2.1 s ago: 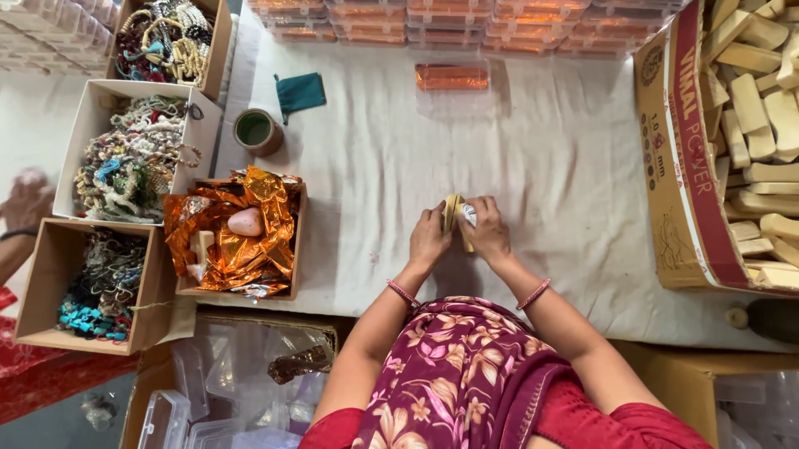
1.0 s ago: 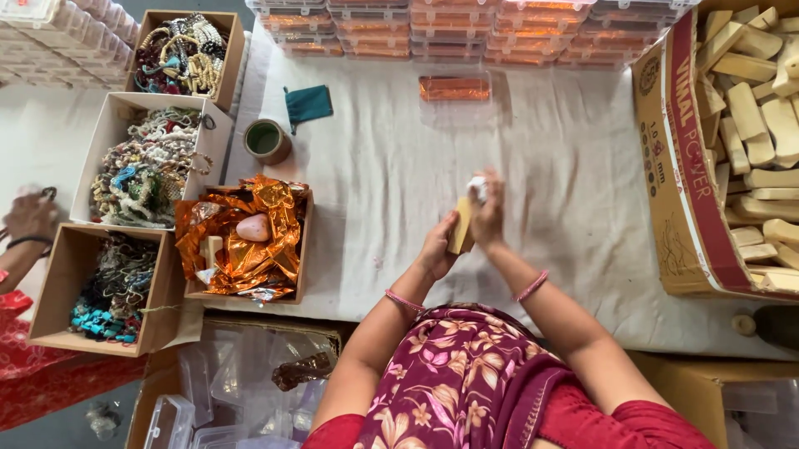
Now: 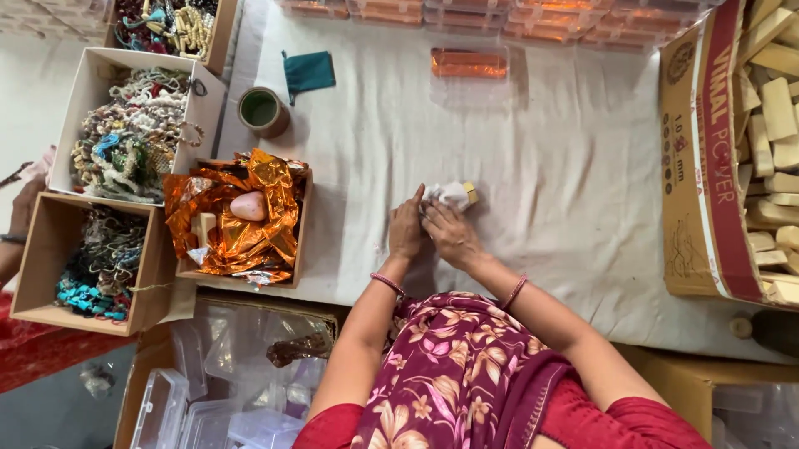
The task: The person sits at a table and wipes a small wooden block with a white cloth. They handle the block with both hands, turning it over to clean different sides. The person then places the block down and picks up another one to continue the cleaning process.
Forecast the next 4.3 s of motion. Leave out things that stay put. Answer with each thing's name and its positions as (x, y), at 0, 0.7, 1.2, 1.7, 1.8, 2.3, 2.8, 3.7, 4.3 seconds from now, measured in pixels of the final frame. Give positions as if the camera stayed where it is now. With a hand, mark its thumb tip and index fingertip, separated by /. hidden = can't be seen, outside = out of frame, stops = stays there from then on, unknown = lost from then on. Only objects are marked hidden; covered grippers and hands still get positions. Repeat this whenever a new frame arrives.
white cloth: (447, 196) (452, 197) (461, 192) (446, 196) (445, 199) (471, 177) (466, 173) (485, 157) (476, 175)
small wooden block: (464, 193) (464, 195) (445, 205) (455, 194) (455, 195) (446, 204) (447, 204) (476, 196) (475, 204)
left hand: (428, 225)/(419, 184) (436, 224)/(435, 195) (445, 224)/(438, 195) (445, 221)/(436, 195) (438, 220)/(435, 193) (443, 222)/(437, 195) (451, 218)/(442, 193) (477, 203)/(473, 173) (475, 211)/(481, 186)
right hand: (441, 220)/(432, 204) (453, 219)/(443, 201) (455, 201)/(462, 178) (438, 214)/(451, 183) (437, 220)/(444, 187) (453, 198)/(465, 174) (457, 197)/(471, 175) (491, 172)/(489, 158) (496, 165)/(493, 164)

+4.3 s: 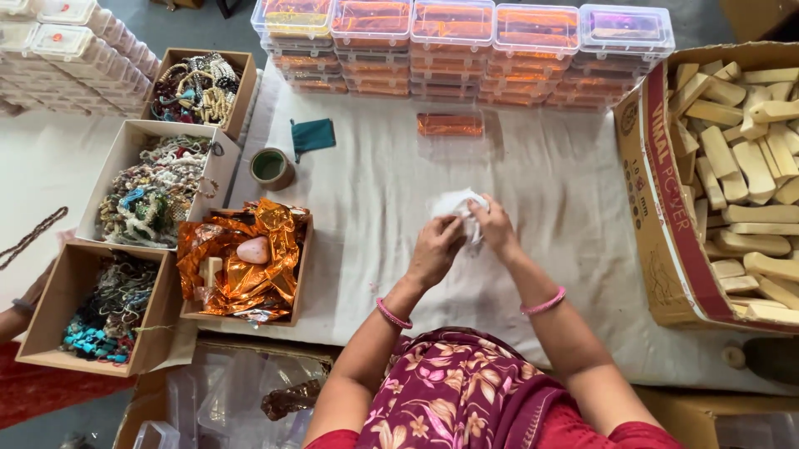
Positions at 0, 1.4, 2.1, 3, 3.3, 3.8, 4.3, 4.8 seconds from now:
white cloth: (458, 210) (454, 225) (475, 211) (444, 245) (444, 247) (456, 228) (460, 238) (475, 225)
small wooden block: (457, 232) (447, 254) (454, 235) (449, 236) (449, 237) (440, 258) (444, 249) (446, 239)
left hand: (458, 239)/(461, 215) (445, 229)/(465, 225) (446, 226)/(458, 221) (427, 232)/(445, 242) (421, 232)/(444, 243) (418, 232)/(446, 244) (434, 234)/(446, 245) (448, 262)/(437, 220)
right hand: (475, 199)/(473, 200) (438, 241)/(444, 224) (474, 204)/(478, 198) (448, 265)/(431, 245) (439, 273)/(432, 251) (451, 245)/(450, 226) (456, 257)/(437, 247) (471, 242)/(463, 229)

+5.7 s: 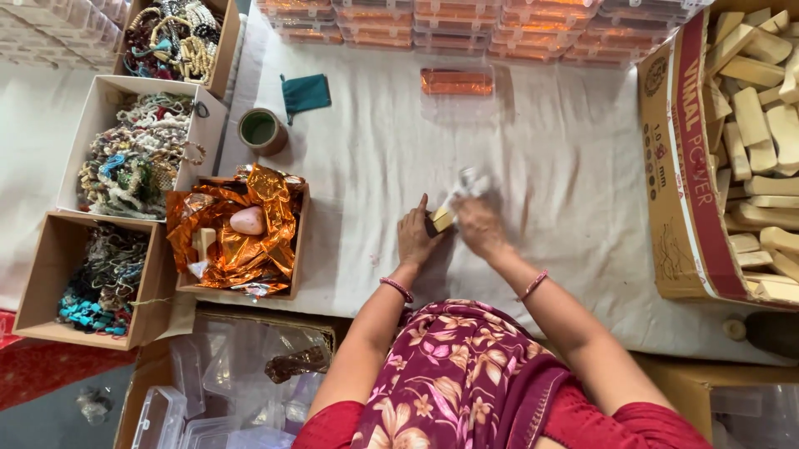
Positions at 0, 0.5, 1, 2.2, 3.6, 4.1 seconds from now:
white cloth: (466, 188) (453, 196) (448, 197) (472, 177) (472, 207) (468, 211)
small wooden block: (442, 218) (436, 211) (434, 212) (446, 203) (458, 212) (444, 216)
left hand: (445, 233)/(425, 193) (441, 224)/(434, 200) (436, 219)/(427, 200) (442, 222)/(431, 195) (440, 222)/(441, 220) (433, 216)/(436, 210)
right hand: (460, 214)/(442, 204) (462, 218)/(448, 200) (454, 224)/(436, 214) (472, 199)/(458, 181) (481, 200)/(477, 189) (472, 201)/(474, 193)

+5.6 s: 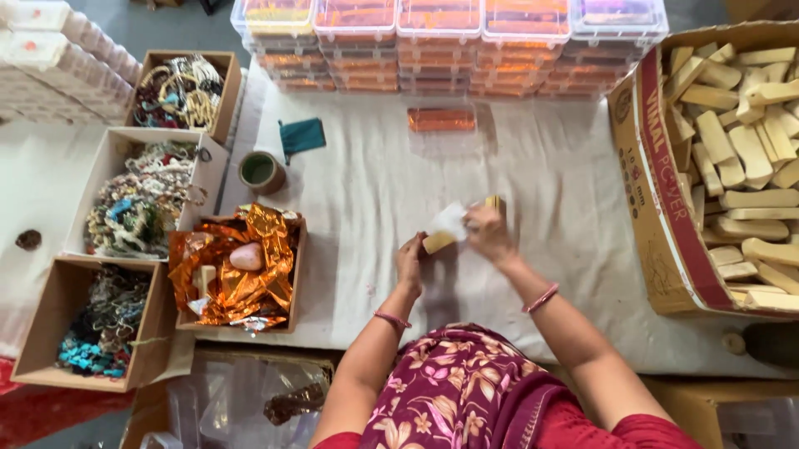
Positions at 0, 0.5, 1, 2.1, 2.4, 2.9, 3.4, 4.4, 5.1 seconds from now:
white cloth: (451, 222) (459, 218) (448, 195) (460, 217) (464, 218) (428, 201) (440, 201) (472, 227) (418, 250)
small wooden block: (438, 241) (422, 243) stops
small wooden block: (493, 203) (463, 232) (452, 234) (444, 230) (431, 232) (435, 244) (443, 243) (430, 239) (426, 228)
left hand: (417, 233)/(427, 236) (444, 229)/(456, 231) (463, 229)/(462, 225) (438, 236)/(436, 213) (439, 238)/(433, 220) (414, 215)/(440, 211) (428, 221)/(446, 218) (420, 218)/(439, 224) (420, 231)/(439, 230)
right hand: (465, 226)/(463, 220) (461, 243)/(460, 219) (464, 198)/(461, 196) (458, 224)/(467, 212) (461, 229)/(472, 217) (437, 223)/(432, 202) (445, 210)/(447, 197) (471, 243)/(479, 221) (422, 285)/(415, 248)

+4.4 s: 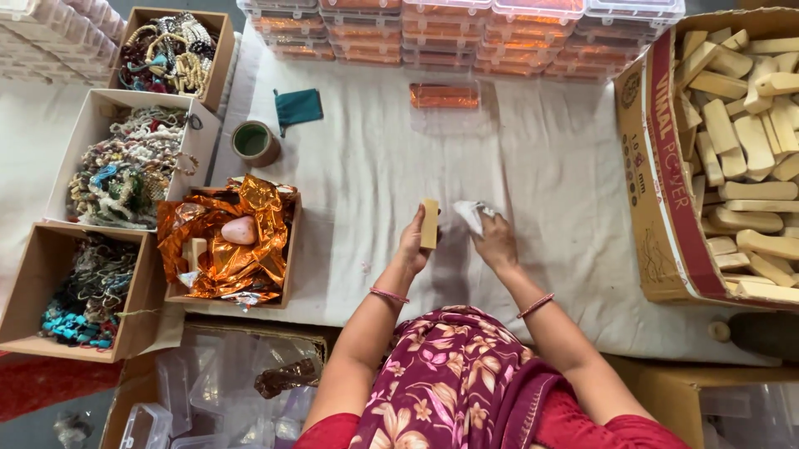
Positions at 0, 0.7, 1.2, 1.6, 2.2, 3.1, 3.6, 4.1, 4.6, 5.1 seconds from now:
white cloth: (472, 213) (417, 236) (432, 204) (436, 212) (451, 208) (449, 229) (453, 238) (441, 222) (458, 220) (457, 219)
small wooden block: (429, 225) (429, 225) (429, 225) (429, 225) (429, 225) (429, 225) (429, 225) (429, 225) (429, 225) (442, 207)
small wooden block: (429, 224) (426, 213) (428, 241) (432, 231) (428, 238) (428, 238) (442, 218) (448, 202) (428, 210) (431, 201)
left hand: (420, 203)/(438, 210) (419, 216)/(438, 216) (424, 221)/(440, 225) (431, 218)/(441, 222) (612, 283)/(646, 247) (612, 361)/(646, 332) (433, 235)/(430, 210) (416, 202)/(447, 206) (421, 204)/(423, 198) (434, 211)/(426, 198)
right hand: (470, 230)/(479, 207) (420, 270)/(413, 233) (426, 234)/(434, 196) (444, 246)/(438, 209) (439, 241)/(453, 202) (449, 254)/(453, 229) (468, 249)/(451, 240) (435, 269)/(436, 225) (458, 237)/(455, 220) (457, 238)/(457, 210)

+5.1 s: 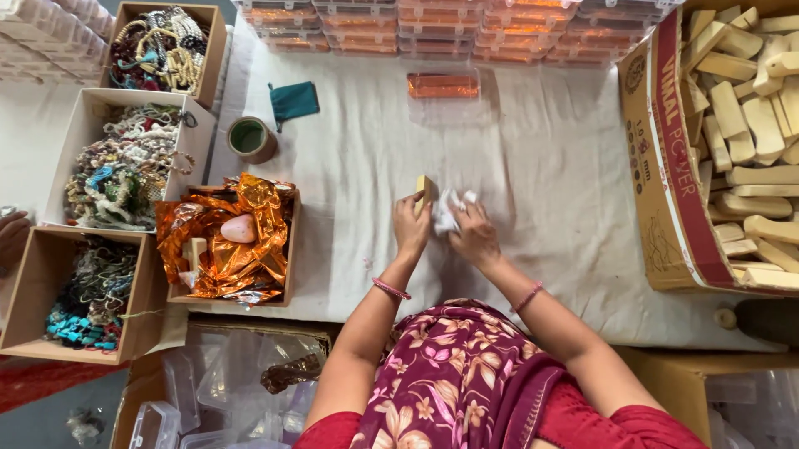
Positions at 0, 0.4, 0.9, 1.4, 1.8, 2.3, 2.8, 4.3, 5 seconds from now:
white cloth: (451, 211) (465, 205) (434, 184) (444, 172) (428, 210) (454, 196) (449, 191) (457, 207) (460, 194)
small wooden block: (443, 196) (446, 186) (448, 177) (443, 216) (427, 237) (457, 251) (457, 251) hidden hidden
small wooden block: (422, 195) (410, 203) (410, 203) (410, 203) (410, 203) (410, 203) (426, 210) (440, 224) (447, 235)
left hand: (428, 204)/(420, 190) (449, 217)/(431, 199) (419, 195)/(438, 185) (434, 196)/(449, 185) (410, 193)/(420, 180) (446, 199)/(437, 174) (446, 213)/(437, 197) (452, 211)/(449, 200) (442, 208)/(457, 200)
right hand: (452, 231)/(450, 202) (459, 224)/(464, 207) (428, 226)/(432, 194) (447, 192)/(448, 174) (451, 228)/(442, 217) (454, 212)/(452, 194) (457, 201)/(455, 198) (466, 224)/(467, 212) (451, 223)/(460, 191)

